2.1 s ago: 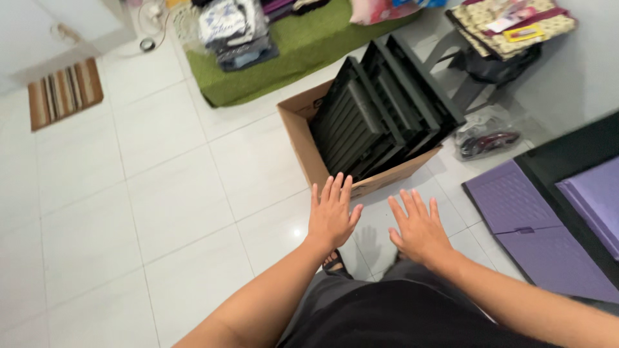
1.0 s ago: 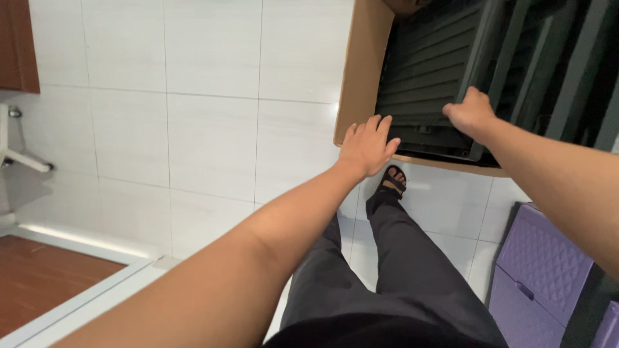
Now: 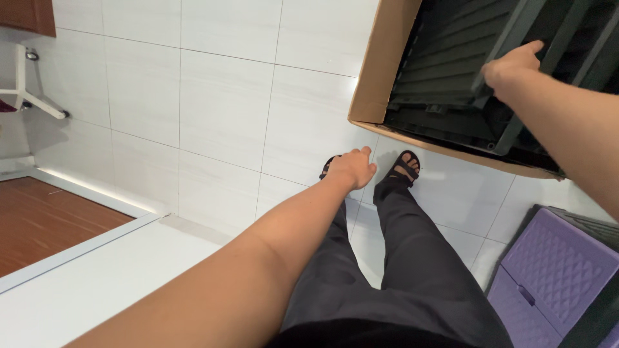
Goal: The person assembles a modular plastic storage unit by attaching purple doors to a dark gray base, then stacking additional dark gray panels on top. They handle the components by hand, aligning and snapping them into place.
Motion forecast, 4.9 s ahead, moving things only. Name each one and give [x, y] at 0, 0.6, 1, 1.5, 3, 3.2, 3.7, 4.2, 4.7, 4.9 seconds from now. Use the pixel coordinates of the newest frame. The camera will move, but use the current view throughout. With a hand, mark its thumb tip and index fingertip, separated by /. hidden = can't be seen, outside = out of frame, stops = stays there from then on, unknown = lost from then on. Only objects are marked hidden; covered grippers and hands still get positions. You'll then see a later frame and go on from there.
dark gray ribbed wall panel: [466, 53] [522, 72] outside outside outside outside outside hidden hidden hidden
left hand: [373, 164]/[364, 157] [375, 184]/[369, 173] [419, 241]/[419, 227] outside outside outside outside unknown
right hand: [488, 70]/[516, 59] [570, 97]/[603, 70] outside outside outside outside outside unknown

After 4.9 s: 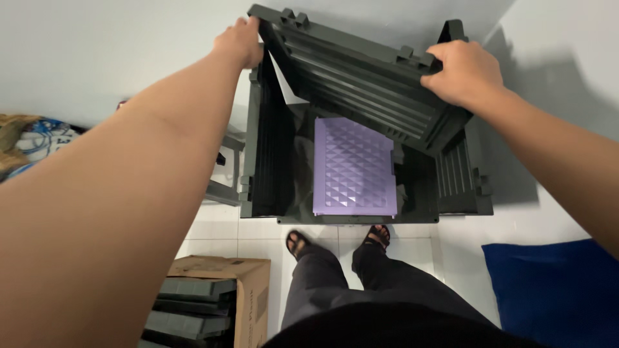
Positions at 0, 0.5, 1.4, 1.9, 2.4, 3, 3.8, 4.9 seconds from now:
dark gray ribbed wall panel: [358, 85] [349, 75] [355, 64] [350, 66] [349, 71] [347, 68] [350, 71] [352, 65]
left hand: [257, 55]/[253, 27] [254, 93]/[249, 67] [266, 68]/[264, 44] [253, 75]/[259, 39] [254, 71]/[258, 44] [250, 74]/[253, 50] [247, 63]/[251, 56] [248, 62]/[252, 55]
right hand: [425, 81]/[423, 66] [427, 64]/[431, 47] [412, 97]/[419, 79] [421, 60]/[428, 38] [439, 52]/[433, 38] [444, 40]/[429, 29] [450, 37]/[430, 26] [443, 29]/[451, 16]

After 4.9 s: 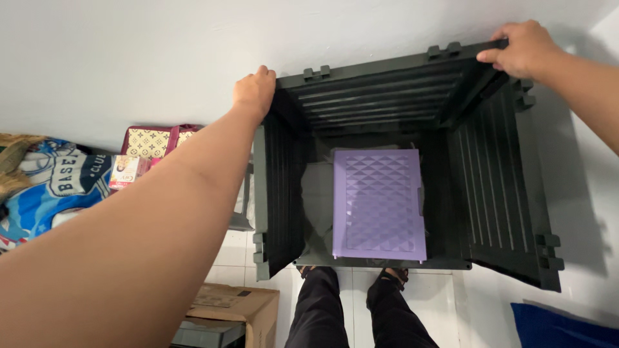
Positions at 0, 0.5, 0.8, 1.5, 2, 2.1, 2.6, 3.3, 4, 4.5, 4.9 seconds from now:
dark gray ribbed wall panel: [377, 95] [377, 99] [376, 98] [375, 104] [377, 103] [376, 101] [378, 100] [382, 99] [378, 100] [372, 119] [372, 119]
left hand: [264, 89]/[268, 82] [265, 90]/[269, 88] [268, 89]/[270, 88] [270, 98]/[267, 85] [269, 99]/[266, 85] [274, 96]/[268, 87] [279, 90]/[257, 85] [278, 89]/[256, 81] [277, 88]/[259, 82] [358, 136]/[345, 115] [368, 176]/[355, 163]
right hand: [483, 59]/[494, 44] [479, 70]/[492, 56] [479, 72]/[492, 57] [480, 80]/[492, 60] [481, 78]/[493, 58] [482, 78]/[494, 56] [483, 79]/[495, 58] [496, 64]/[506, 52] [490, 68]/[514, 67] [428, 129]/[437, 101] [398, 176]/[405, 162]

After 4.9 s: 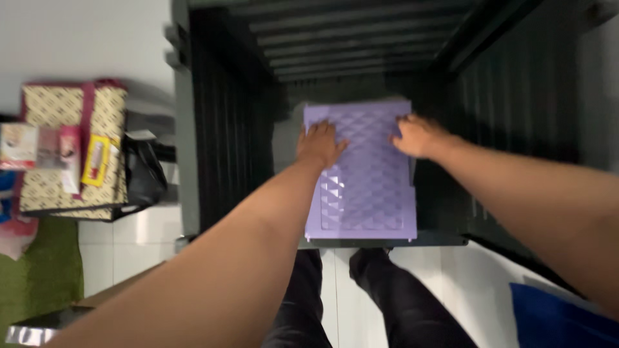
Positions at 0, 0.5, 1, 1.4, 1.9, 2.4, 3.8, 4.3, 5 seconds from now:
left hand: [349, 139]/[332, 120] [362, 104]/[350, 81] [361, 103]/[351, 92] [293, 128]/[268, 116] [296, 148]/[265, 140] [299, 178]/[267, 164] [309, 237]/[276, 211] [283, 281]/[267, 273] [187, 314]/[150, 288]
right hand: [388, 136]/[397, 116] [363, 100]/[366, 78] [364, 101]/[368, 86] [419, 126]/[442, 105] [433, 138]/[446, 116] [434, 179]/[453, 149] [434, 247]/[439, 209] [454, 301]/[453, 281] [607, 321]/outside

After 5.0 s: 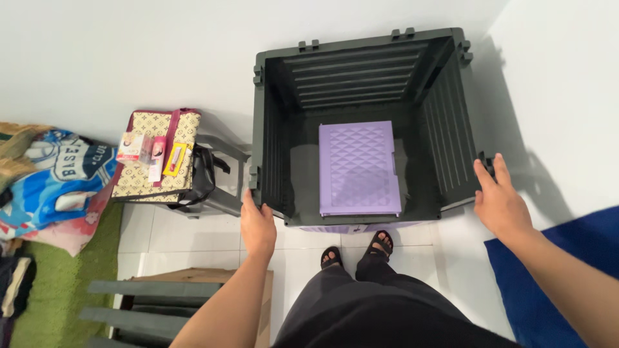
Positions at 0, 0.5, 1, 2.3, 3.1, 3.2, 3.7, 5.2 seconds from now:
dark gray cross-braced shelf panel: [121, 344] [121, 344] [121, 344] [121, 344] [121, 344] [121, 344] outside outside
left hand: [265, 205]/[247, 189] [262, 204]/[246, 186] [259, 204]/[242, 190] outside outside outside outside outside
right hand: [478, 194]/[475, 161] [478, 191]/[475, 163] [462, 196]/[469, 158] [405, 261]/[393, 240] outside outside outside outside

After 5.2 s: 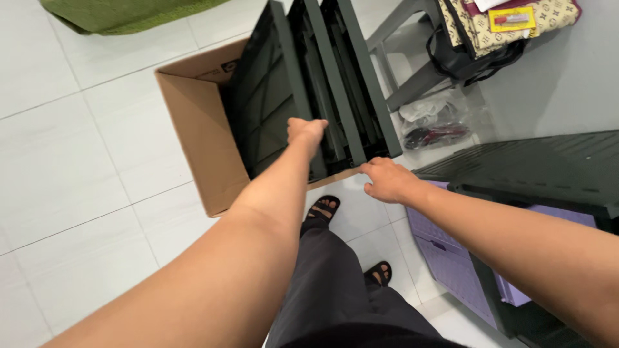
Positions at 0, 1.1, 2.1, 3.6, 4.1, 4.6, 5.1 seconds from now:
dark gray cross-braced shelf panel: [273, 102] [347, 83] [443, 147] outside outside outside outside
left hand: [324, 125]/[300, 125] [444, 113]/[432, 113] [315, 162]/[300, 175] outside outside outside outside
right hand: [368, 187]/[363, 170] [422, 155]/[437, 137] outside outside outside outside outside

